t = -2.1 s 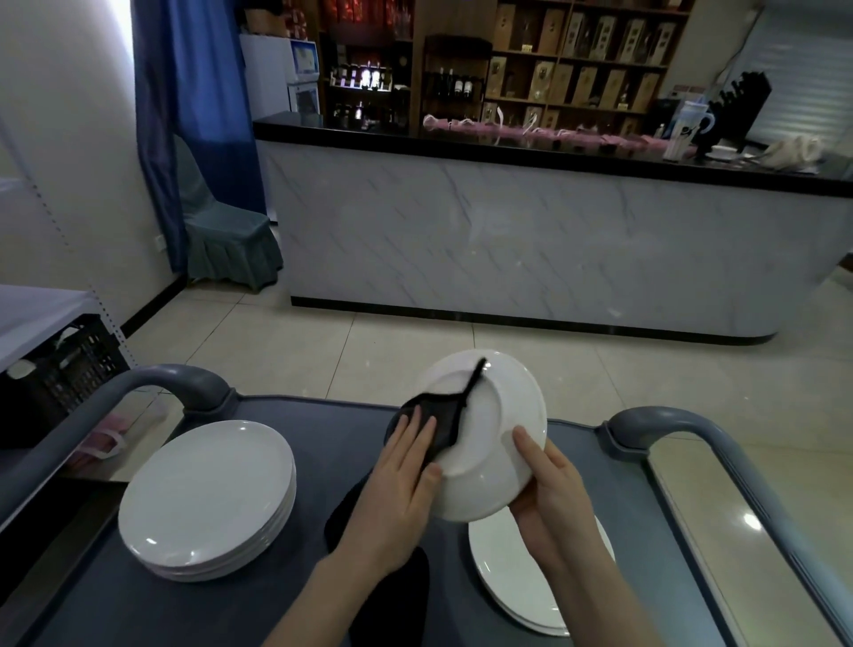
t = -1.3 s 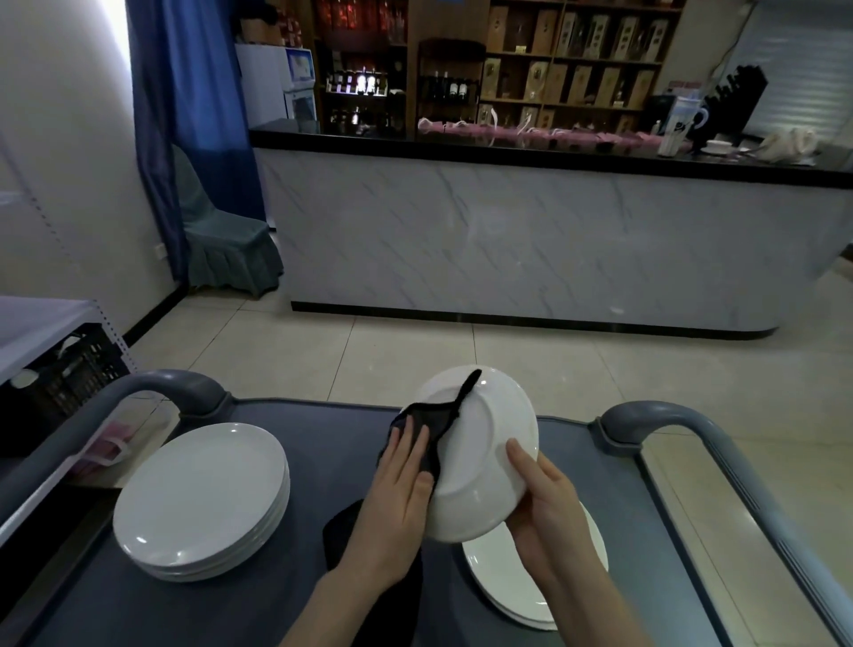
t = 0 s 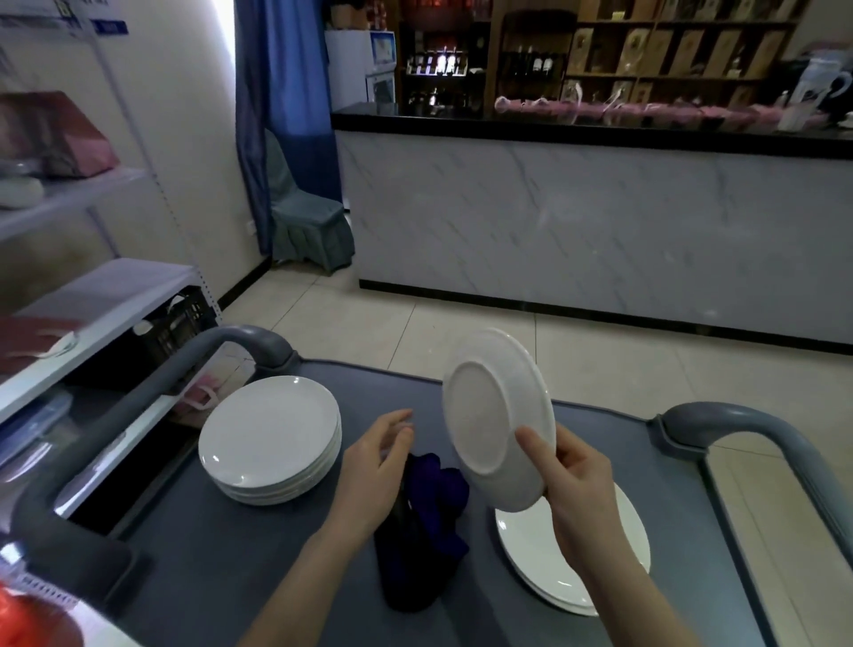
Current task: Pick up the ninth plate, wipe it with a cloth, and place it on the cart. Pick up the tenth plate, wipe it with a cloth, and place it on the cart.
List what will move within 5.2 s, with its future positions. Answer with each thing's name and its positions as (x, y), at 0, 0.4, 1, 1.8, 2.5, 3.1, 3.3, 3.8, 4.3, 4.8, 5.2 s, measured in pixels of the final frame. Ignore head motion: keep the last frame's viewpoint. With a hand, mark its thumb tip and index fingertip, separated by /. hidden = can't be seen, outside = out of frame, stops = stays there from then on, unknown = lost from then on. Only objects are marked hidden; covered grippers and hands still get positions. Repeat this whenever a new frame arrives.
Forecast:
white round plate: (497, 419) (377, 390) (277, 408) (266, 432) stops
white round plate: (572, 539) (572, 539) (572, 539) (572, 539) (572, 539) (572, 539) (565, 527) (563, 520) (533, 483) (513, 504) (504, 492)
dark cloth: (420, 527) (420, 527) (420, 527) (420, 527) (420, 527) (420, 527) (420, 527) (420, 527) (420, 527) (415, 534) (407, 513)
left hand: (406, 428)/(416, 412) (330, 359)/(336, 350) (221, 408)/(214, 381) (202, 435)/(206, 410) (270, 416)/(279, 400) (509, 514)/(507, 488) (508, 524)/(505, 492) (506, 523)/(501, 496) (438, 477)/(443, 465) (435, 481)/(409, 460) (388, 433)/(388, 425)
right hand: (521, 430)/(509, 420) (394, 435)/(378, 410) (341, 408)/(347, 392) (320, 431)/(325, 415) (415, 441)/(412, 434) (616, 544)/(631, 515) (625, 553)/(633, 524) (625, 541)/(629, 514) (589, 470)/(590, 447) (573, 481)/(567, 465) (563, 468)/(558, 453)

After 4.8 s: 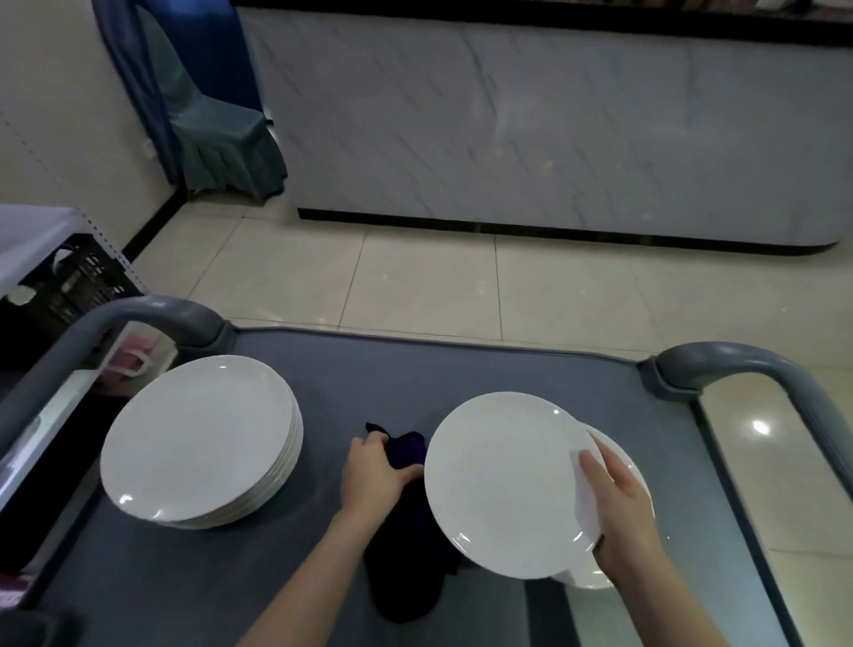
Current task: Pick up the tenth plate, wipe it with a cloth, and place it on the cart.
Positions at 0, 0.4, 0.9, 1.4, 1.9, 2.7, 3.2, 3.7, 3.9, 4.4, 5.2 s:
white round plate: (514, 484) (505, 475) (476, 460) (490, 447) (492, 445) (484, 457) (492, 448) (481, 503) (487, 503) (503, 503) (488, 516)
dark cloth: (407, 527) (398, 519) (371, 475) (441, 460) (442, 473) (450, 493) (437, 481) (437, 528) (420, 517) (416, 527) (405, 545)
left hand: (422, 464)/(389, 440) (362, 423)/(360, 413) (489, 407)/(480, 381) (526, 532)/(521, 443) (492, 470)/(468, 374) (505, 464)/(497, 369) (537, 505)/(542, 425) (479, 418)/(473, 343) (452, 394)/(448, 375) (436, 407)/(435, 422) (445, 411)/(437, 435)
right hand: (582, 454)/(573, 436) (572, 444)/(565, 427) (543, 415)/(534, 392) (560, 412)/(552, 395) (574, 404)/(562, 383) (562, 409)/(546, 384) (567, 406)/(548, 388) (551, 431)/(537, 401) (543, 439)/(524, 409) (539, 406)/(520, 418) (512, 409)/(497, 424)

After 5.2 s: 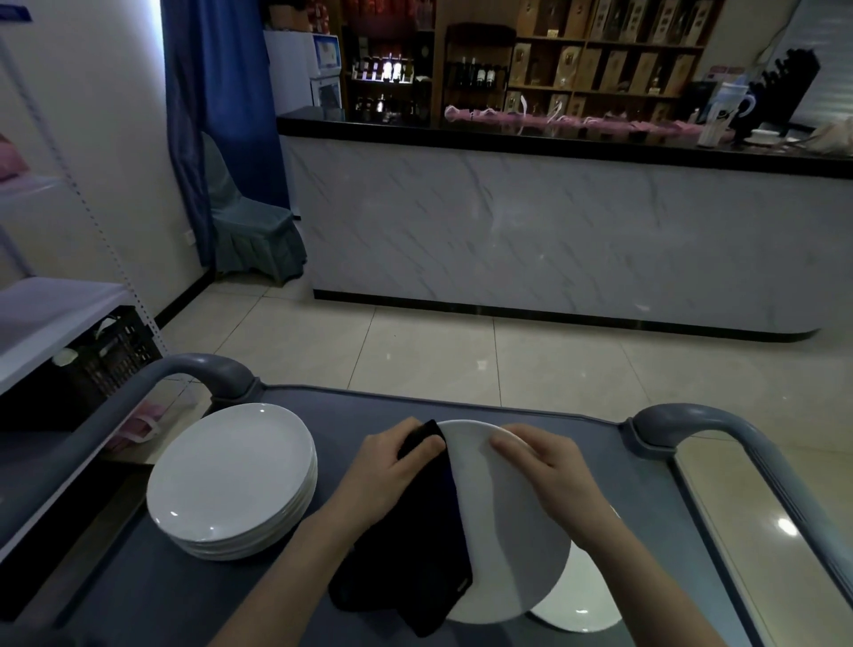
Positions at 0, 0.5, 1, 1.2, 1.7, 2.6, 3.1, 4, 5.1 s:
white round plate: (477, 520) (478, 484) (474, 464) (467, 485) (467, 498) (464, 497) (461, 496) (462, 500) (470, 505)
dark cloth: (411, 534) (405, 532) (411, 524) (395, 527) (397, 537) stops
left hand: (443, 435)/(437, 453) (418, 432)/(416, 448) (410, 420)/(416, 436) (404, 426)/(404, 443) (403, 437)/(411, 446) (400, 434)/(401, 451) (396, 437)/(404, 449) (397, 441)/(401, 456) (404, 435)/(412, 443)
right hand: (496, 434)/(484, 444) (541, 430)/(524, 425) (542, 416)/(525, 414) (518, 428)/(514, 421) (515, 423)/(503, 435) (505, 428)/(497, 435) (509, 423)/(509, 459) (510, 431)/(500, 447) (511, 421)/(504, 446)

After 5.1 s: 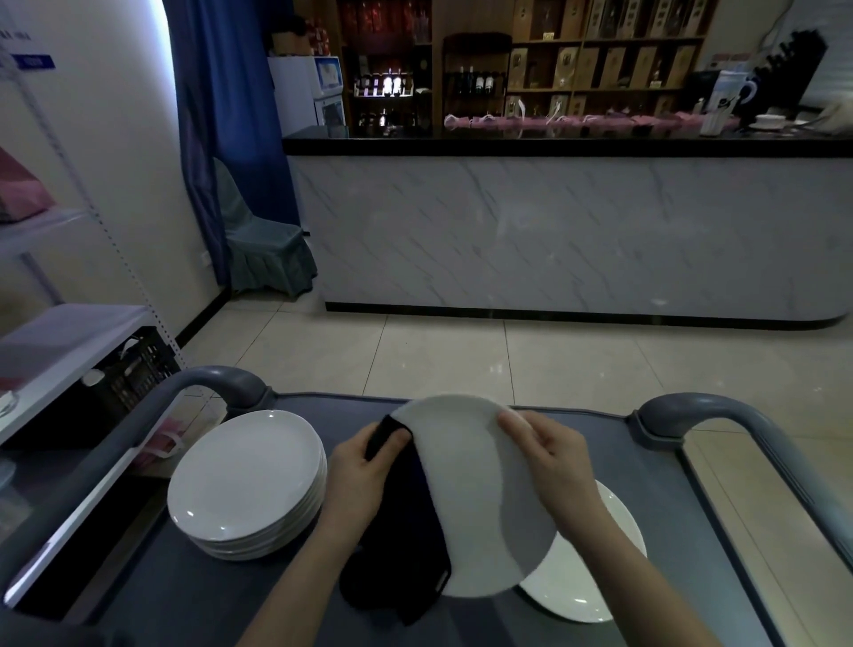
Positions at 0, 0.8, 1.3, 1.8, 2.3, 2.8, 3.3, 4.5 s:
white round plate: (467, 495) (455, 481) (465, 525) (455, 477) (450, 488) (456, 542) (459, 497) (466, 515)
dark cloth: (399, 531) (398, 527) (391, 529) (395, 527) (391, 527) (390, 530) (413, 545) (396, 515)
left hand: (402, 430)/(410, 438) (390, 436)/(396, 453) (426, 448)/(419, 459) (390, 429)/(397, 448) (384, 427)/(383, 456) (440, 461)/(420, 474) (391, 455)/(394, 478) (450, 434)/(428, 444)
right hand: (503, 412)/(497, 436) (509, 412)/(501, 440) (458, 432)/(475, 461) (509, 409)/(507, 445) (499, 418)/(496, 452) (449, 456)/(459, 465) (501, 433)/(500, 458) (488, 437)/(504, 467)

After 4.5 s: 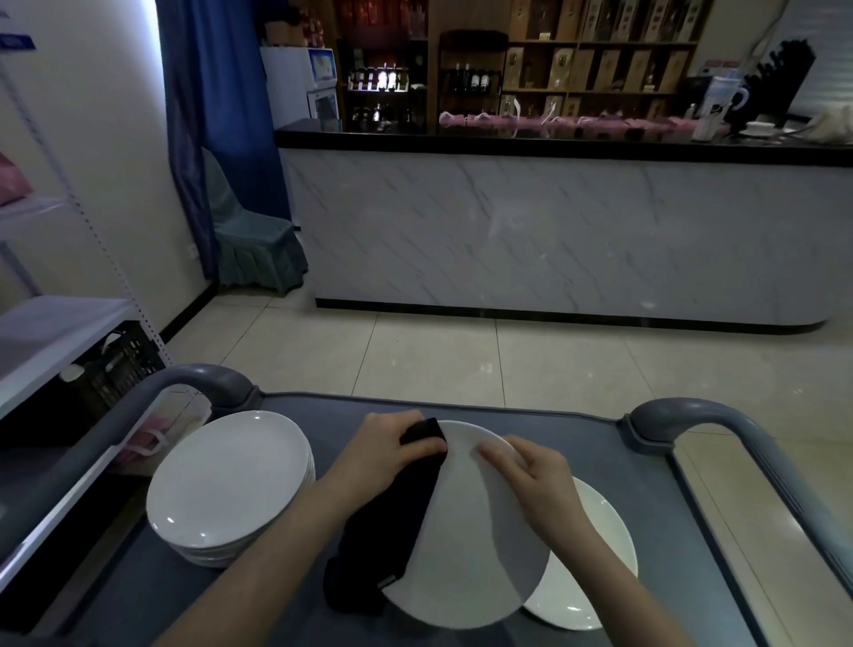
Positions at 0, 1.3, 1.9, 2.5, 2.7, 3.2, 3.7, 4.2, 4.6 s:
white round plate: (457, 523) (438, 468) (423, 459) (458, 456) (456, 458) (452, 450) (477, 435) (489, 451) (469, 443)
dark cloth: (385, 523) (405, 537) (393, 542) (376, 511) (392, 477) (416, 447) (410, 484) (398, 525) (408, 543)
left hand: (442, 440)/(419, 450) (377, 450)/(381, 466) (355, 462)/(370, 474) (328, 431)/(338, 434) (416, 427)/(429, 395) (471, 442)/(485, 397) (466, 500)/(479, 445) (441, 454)/(440, 407) (385, 454)/(396, 441)
right hand: (481, 443)/(496, 474) (506, 422)/(494, 448) (467, 548)/(442, 485) (478, 477)/(470, 480) (474, 472)/(463, 479) (492, 453)/(471, 450) (520, 440)/(499, 435) (523, 460)/(502, 454) (492, 467)/(492, 478)

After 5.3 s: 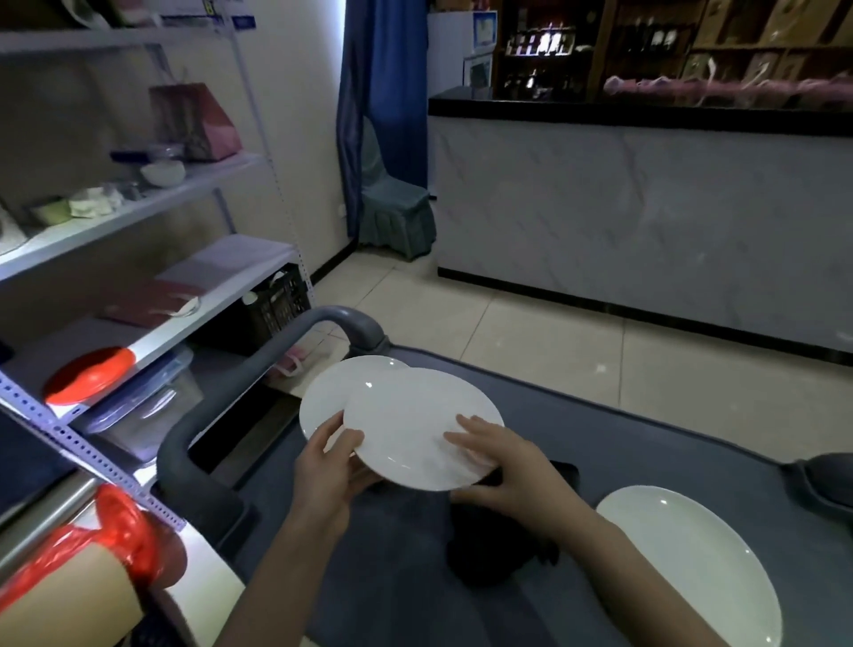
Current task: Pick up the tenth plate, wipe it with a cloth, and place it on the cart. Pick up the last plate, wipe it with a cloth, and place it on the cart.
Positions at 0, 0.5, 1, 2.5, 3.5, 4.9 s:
white round plate: (424, 428) (366, 400) (360, 404) stops
white round plate: (688, 572) (688, 572) (688, 572) (672, 577) (593, 534) (600, 478)
dark cloth: (496, 536) (496, 536) (496, 536) (496, 536) (481, 518) (532, 516)
left hand: (361, 436)/(361, 410) (312, 403)/(319, 376) (305, 408)/(312, 393) (606, 584)/(605, 531) (478, 582)/(477, 539) (622, 583)/(656, 543)
right hand: (451, 494)/(440, 432) (429, 418)/(421, 399) (416, 414)/(418, 401) (750, 628)/(754, 586) (662, 528)/(660, 495) (690, 474)/(672, 466)

